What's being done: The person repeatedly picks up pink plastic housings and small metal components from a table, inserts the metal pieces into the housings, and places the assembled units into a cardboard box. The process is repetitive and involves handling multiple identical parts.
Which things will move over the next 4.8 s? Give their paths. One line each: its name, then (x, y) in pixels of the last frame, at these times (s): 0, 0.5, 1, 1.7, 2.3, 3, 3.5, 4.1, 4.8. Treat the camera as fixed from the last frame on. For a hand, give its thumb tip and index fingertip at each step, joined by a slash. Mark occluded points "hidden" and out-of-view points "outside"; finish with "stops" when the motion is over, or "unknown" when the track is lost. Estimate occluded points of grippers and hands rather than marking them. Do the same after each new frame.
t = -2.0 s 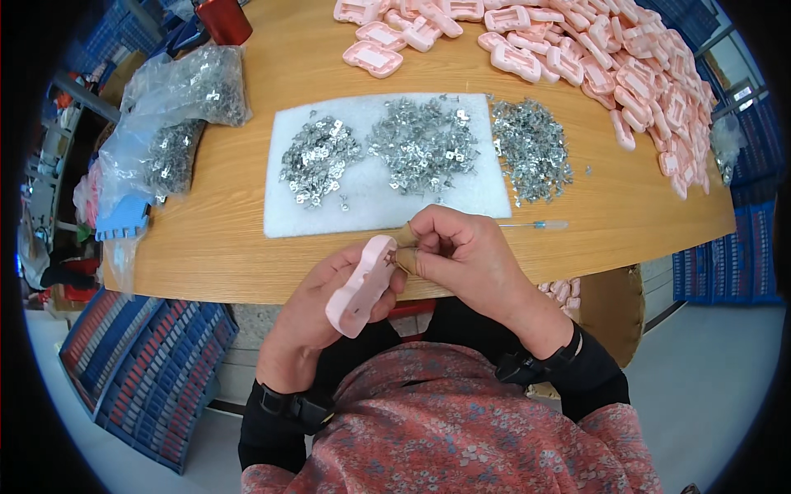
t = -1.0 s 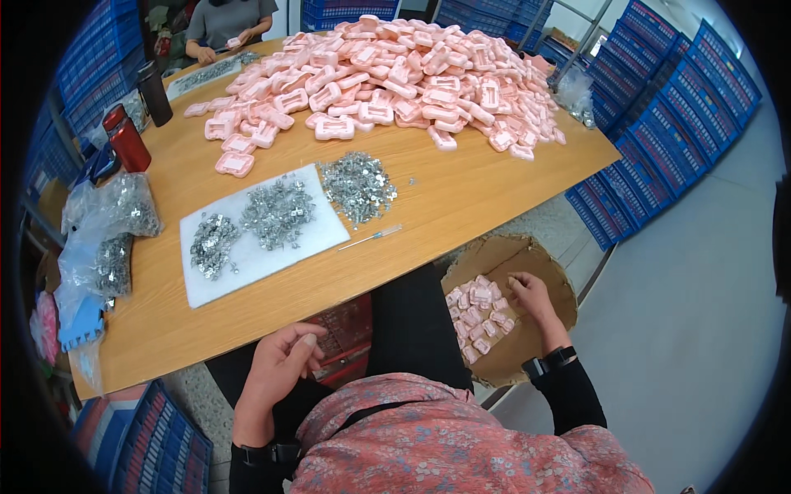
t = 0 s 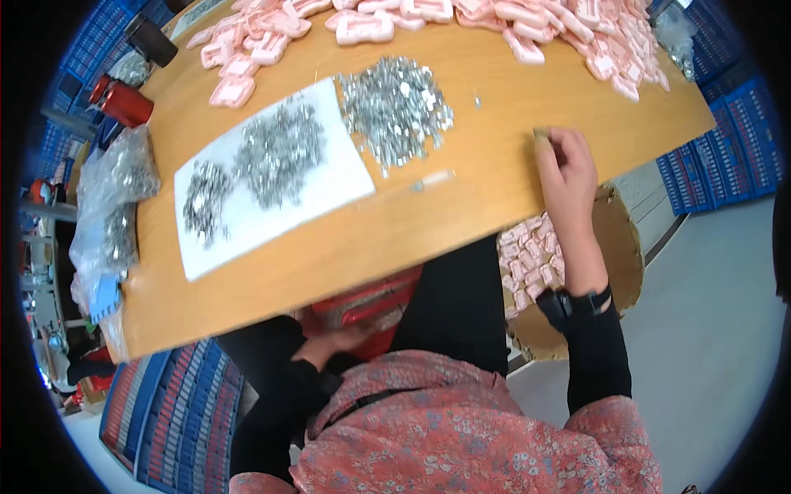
heap of pink plastic housings: (470, 15) (470, 15) (470, 15) outside outside outside outside outside outside
right hand: (540, 146)/(546, 140) (549, 174)/(553, 153) (535, 159)/(545, 141) outside outside (251, 15)/outside (527, 11)/outside outside outside

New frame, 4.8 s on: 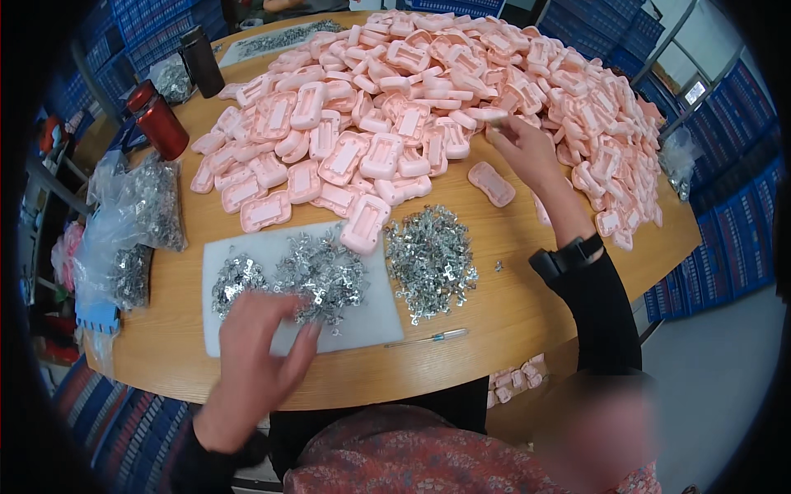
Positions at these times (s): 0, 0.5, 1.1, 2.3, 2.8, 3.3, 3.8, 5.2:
pink plastic housing: (492, 184) (487, 182) (489, 242) (338, 368) (332, 368) (331, 359) (335, 380) (348, 391)
pink plastic housing: (365, 224) (373, 212) (361, 186) (353, 189) stops
small metal battery contact: hidden hidden hidden hidden (378, 357) (383, 348) (361, 363) hidden
left hand: (311, 328)/(301, 306) (372, 234)/(365, 187) (386, 235)/(379, 205) (372, 361)/(368, 315) (374, 363)/(373, 322) (371, 353)/(363, 312) (313, 321)/(374, 330) (346, 333)/(395, 363)
right hand: (486, 138)/(493, 127) (491, 202)/(502, 179) (501, 266)/(509, 214) (442, 318)/(442, 308) (401, 370)/(379, 348) (393, 362)/(394, 348) (379, 374)/(376, 358) (373, 365)/(363, 344)

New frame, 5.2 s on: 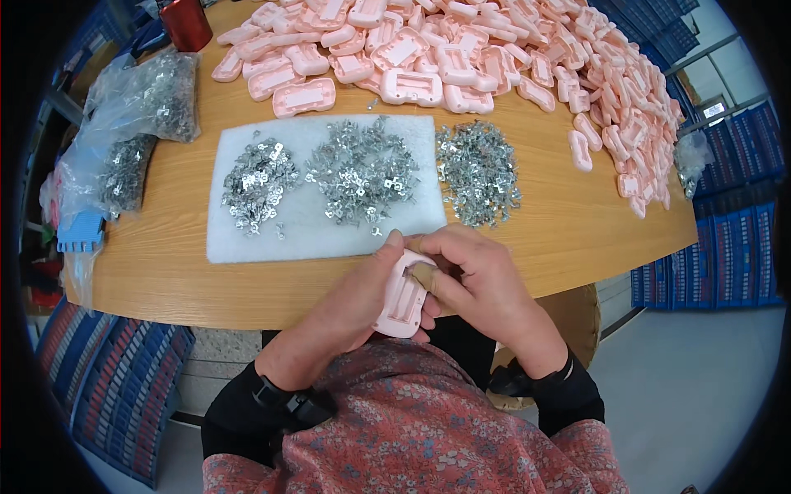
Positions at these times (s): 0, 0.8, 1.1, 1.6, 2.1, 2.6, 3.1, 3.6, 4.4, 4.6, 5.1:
pink plastic housing: (403, 294) (403, 287) (368, 275) (367, 275) (421, 294) (353, 307) (352, 234) (369, 249) (357, 246) (368, 240) (377, 282)
small metal battery contact: hidden hidden hidden hidden hidden (398, 219) (394, 238) (412, 236) (401, 237) (410, 256) (404, 255)
left hand: (390, 234)/(437, 275) (395, 266)/(416, 247) (363, 239)/(404, 238) (358, 240)/(390, 226) (384, 304)/(401, 239) (363, 296)/(386, 276) (387, 242)/(372, 204) (399, 236)/(389, 200) (391, 244)/(381, 196) (401, 260)/(392, 208) (355, 219)/(410, 234)
right hand: (422, 270)/(413, 245) (445, 261)/(444, 238) (422, 275)/(423, 250) (393, 299)/(392, 267) (439, 318)/(434, 289) (402, 231)/(407, 216) (408, 256)/(415, 246) (420, 265)/(419, 248) (428, 255)/(429, 237) (432, 265)/(432, 246) (416, 275)/(421, 255)

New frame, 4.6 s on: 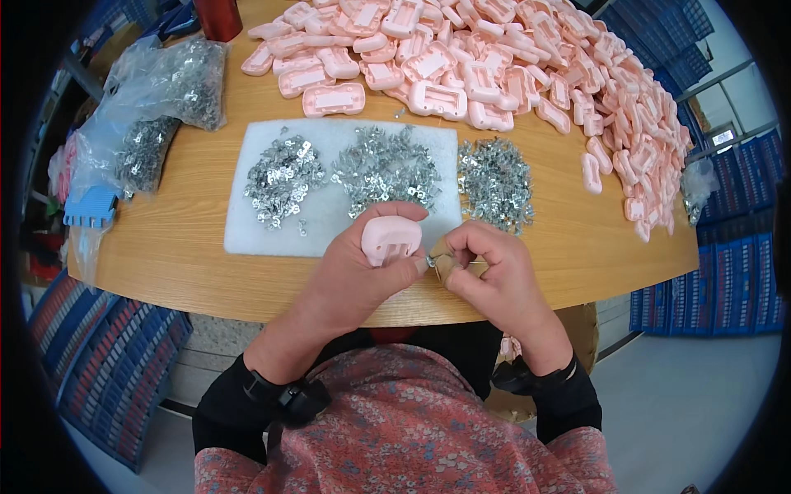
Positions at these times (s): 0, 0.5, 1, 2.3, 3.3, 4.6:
pink plastic housing: (391, 242) (395, 284) (398, 289) (409, 297) (369, 317) (305, 289)
small metal battery contact: (430, 261) (425, 259) (413, 263) hidden hidden hidden
left hand: (422, 264)/(416, 214) (380, 221)/(430, 240) (389, 230)/(433, 250) (400, 276)/(412, 244) (374, 284)/(402, 285) (312, 280)/(345, 251)
right hand: (449, 272)/(451, 253) (434, 280)/(441, 260) (424, 277)/(432, 266) (425, 268)/(422, 262) (418, 280)/(422, 269) (424, 210)/(414, 196)

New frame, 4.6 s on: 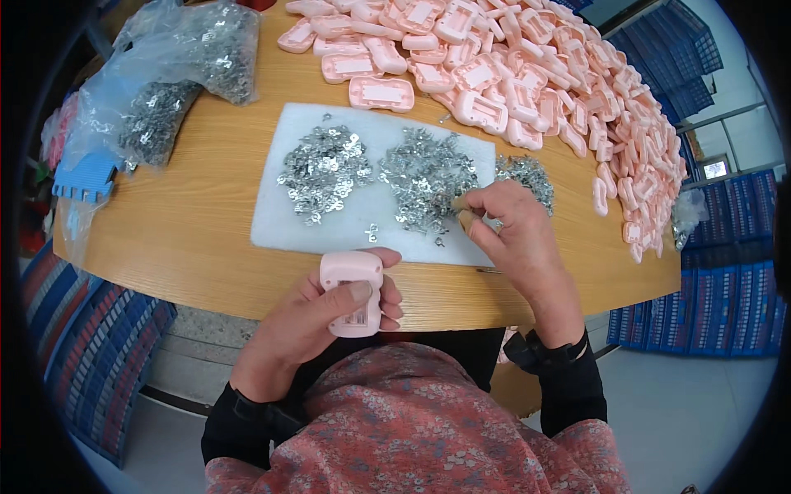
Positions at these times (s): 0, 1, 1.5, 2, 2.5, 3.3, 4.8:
pink plastic housing: (351, 293) (356, 282) (372, 267) (368, 299) (327, 266) (387, 280) (422, 304)
small metal battery contact: hidden (442, 247) (413, 275) hidden hidden hidden hidden
small metal battery contact: hidden hidden hidden hidden (373, 232) (400, 249) hidden
left hand: (365, 285)/(392, 255) (381, 281)/(393, 243) (406, 275)/(401, 234) (400, 321)/(412, 280) (363, 269)/(361, 227) (364, 228)/(414, 244) (418, 284)/(418, 251)
right hand: (470, 221)/(463, 206) (456, 256)/(454, 243) (436, 287)/(439, 275) (399, 228)/(395, 216) (399, 233)/(394, 221) (424, 264)/(422, 246) (437, 268)/(426, 258)

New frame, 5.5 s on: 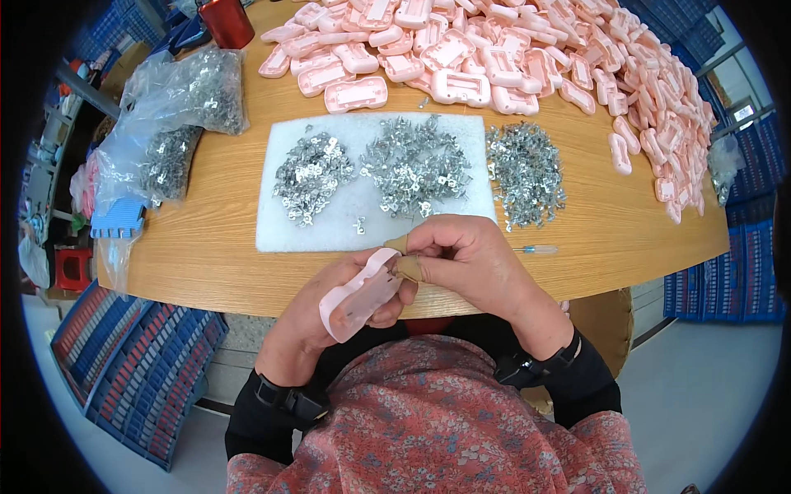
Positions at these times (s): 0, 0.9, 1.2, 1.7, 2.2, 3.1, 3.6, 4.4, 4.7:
pink plastic housing: (362, 295) (451, 353) (480, 354) (481, 332) (486, 318) (519, 303) (548, 305) hidden hidden
small metal battery contact: (393, 273) (484, 351) (508, 348) (512, 333) (517, 317) (536, 297) hidden hidden hidden
left hand: (378, 266)/(412, 262) (478, 320)/(502, 345) (504, 320)/(524, 344) (496, 301)/(515, 299) (499, 289)/(521, 293) (515, 302)/(535, 288) (552, 296)/(553, 285) (495, 120)/(500, 106) (508, 97)/(511, 88)
right hand: (406, 266)/(399, 252) (498, 358)/(491, 331) (522, 354)/(524, 333) (521, 338)/(529, 324) (525, 328)/(533, 315) (561, 292)/(551, 278) (573, 305)/(567, 280) (597, 326)/(597, 319) (594, 319)/(593, 313)

